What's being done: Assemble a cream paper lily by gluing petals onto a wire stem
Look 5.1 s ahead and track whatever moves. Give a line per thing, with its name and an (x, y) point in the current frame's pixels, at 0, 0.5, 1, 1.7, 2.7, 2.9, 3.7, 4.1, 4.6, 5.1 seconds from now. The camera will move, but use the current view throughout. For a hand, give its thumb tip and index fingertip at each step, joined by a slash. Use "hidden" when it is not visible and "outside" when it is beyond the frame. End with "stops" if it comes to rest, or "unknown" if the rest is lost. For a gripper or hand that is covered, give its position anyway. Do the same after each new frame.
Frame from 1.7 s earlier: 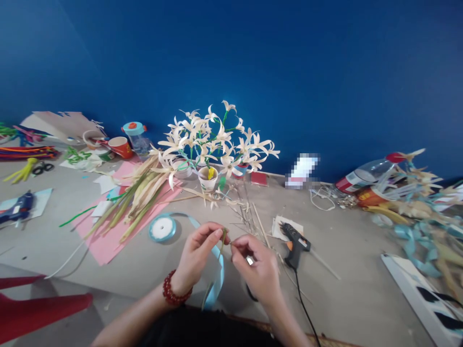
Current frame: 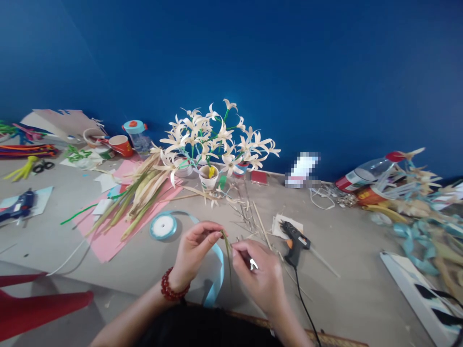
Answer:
thin green wire stem: (229, 253) (228, 252) (228, 253) (227, 253) (223, 256) (223, 255) (220, 260) (220, 261) (220, 259) (222, 252)
left hand: (220, 232)/(222, 230) (221, 234)/(223, 232) (222, 237)/(226, 235) (221, 235)/(223, 232) (225, 237)/(226, 230) (226, 238)/(225, 232) (227, 237)/(228, 240) (227, 238)/(229, 243) (224, 235)/(227, 239) (223, 237)/(228, 244)

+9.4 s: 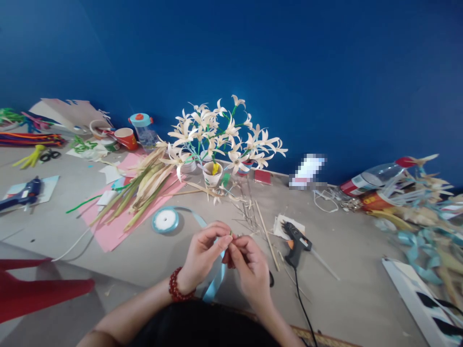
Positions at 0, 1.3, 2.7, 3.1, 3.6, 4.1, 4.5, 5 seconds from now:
black hot glue gun: (297, 241) (297, 241) (297, 241) (297, 241) (302, 240) (323, 239) (351, 244) (310, 209)
left hand: (229, 237)/(232, 243) (242, 254)/(240, 261) (239, 244)/(236, 250) (232, 239)/(228, 246) (230, 235)/(226, 240) (232, 236)/(228, 242) (231, 236)/(229, 242) (229, 234)/(226, 239)
right hand: (231, 244)/(229, 249) (241, 251)/(241, 252) (247, 245)/(240, 233) (318, 252)/(316, 248) (296, 252)/(301, 261) (318, 252)/(328, 248) (333, 253)/(343, 255) (301, 219)/(298, 218)

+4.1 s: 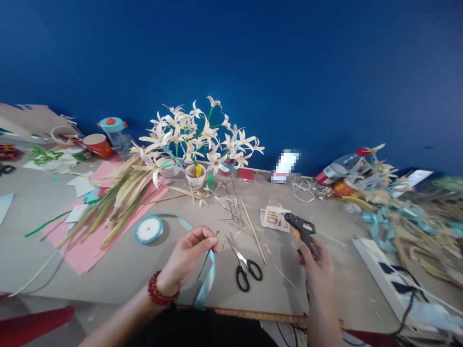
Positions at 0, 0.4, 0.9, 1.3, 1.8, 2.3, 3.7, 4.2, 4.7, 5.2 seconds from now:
thin green wire stem: (207, 255) (208, 256) (205, 254) (205, 254) (203, 241) (212, 220) hidden hidden hidden hidden
black hot glue gun: (301, 228) (323, 231) (287, 202) (274, 183) (267, 195) (256, 210) (271, 223) (268, 224) (262, 224) (271, 235)
left hand: (217, 238)/(214, 244) (217, 238)/(215, 244) (214, 236)/(212, 242) (214, 236)/(211, 241) (210, 227)/(210, 229) (222, 203)/(219, 207) (169, 197)/(163, 198) unknown
right hand: (300, 240)/(308, 236) (311, 240)/(320, 240) (282, 212)/(280, 211) (272, 191)/(270, 194) (268, 207)/(264, 209) (259, 222)/(253, 226) (270, 236)/(265, 240) (267, 238)/(261, 242) (259, 239)/(254, 241) (258, 243)/(254, 244)

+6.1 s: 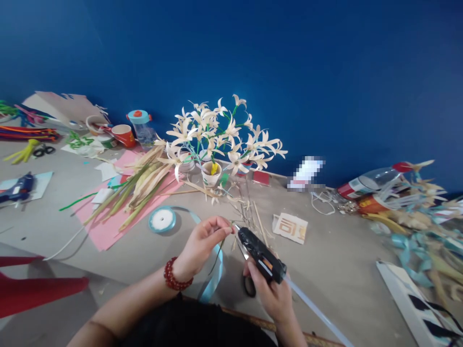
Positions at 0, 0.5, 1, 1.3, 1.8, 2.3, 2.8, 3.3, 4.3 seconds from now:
thin green wire stem: (221, 245) (219, 247) (218, 247) (218, 247) (213, 247) (204, 242) (205, 242) (210, 235) (222, 243)
black hot glue gun: (260, 254) (255, 253) (253, 251) (251, 251) (299, 243) (294, 240) (290, 243) stops
cream paper petal: hidden hidden hidden hidden hidden hidden hidden (236, 205) (241, 226)
left hand: (232, 227)/(229, 233) (232, 228)/(229, 234) (231, 226)/(228, 233) (229, 226)/(227, 232) (221, 227)/(219, 233) (210, 225)/(209, 231) (212, 222)/(210, 227) (217, 216)/(216, 221) (231, 225)/(228, 229)
right hand: (248, 261)/(246, 269) (249, 260)/(246, 266) (248, 259)/(245, 266) (248, 260)/(245, 264) (286, 249)/(293, 244) (299, 253)/(300, 240) (234, 201)/(233, 202) (240, 206)/(241, 209) (236, 230)/(237, 226)

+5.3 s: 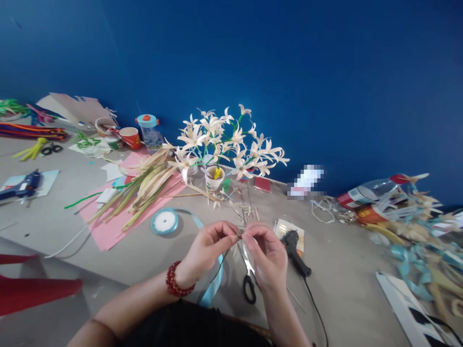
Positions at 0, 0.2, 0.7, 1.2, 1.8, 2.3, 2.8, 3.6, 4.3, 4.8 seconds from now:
black hot glue gun: (293, 249) (293, 249) (293, 249) (293, 249) (293, 249) (293, 249) (293, 249) (293, 249) (292, 247) (336, 246)
cream paper petal: (242, 231) (241, 231) (241, 232) (241, 232) (244, 232) (243, 235) (243, 239) (225, 232) stops
left hand: (240, 236)/(235, 242) (239, 236)/(235, 242) (238, 237)/(234, 243) (238, 237)/(234, 243) (238, 237)/(234, 244) (236, 241)/(237, 245) (236, 245)/(241, 248) (231, 241)/(227, 245) stops
right hand: (246, 235)/(248, 237) (246, 235)/(247, 236) (245, 235)/(245, 237) (244, 235)/(245, 236) (244, 237)/(246, 232) (246, 242)/(248, 235) (244, 244)/(247, 238) (262, 262)/(264, 276) (294, 258)/(294, 248) (338, 252)/(323, 242)

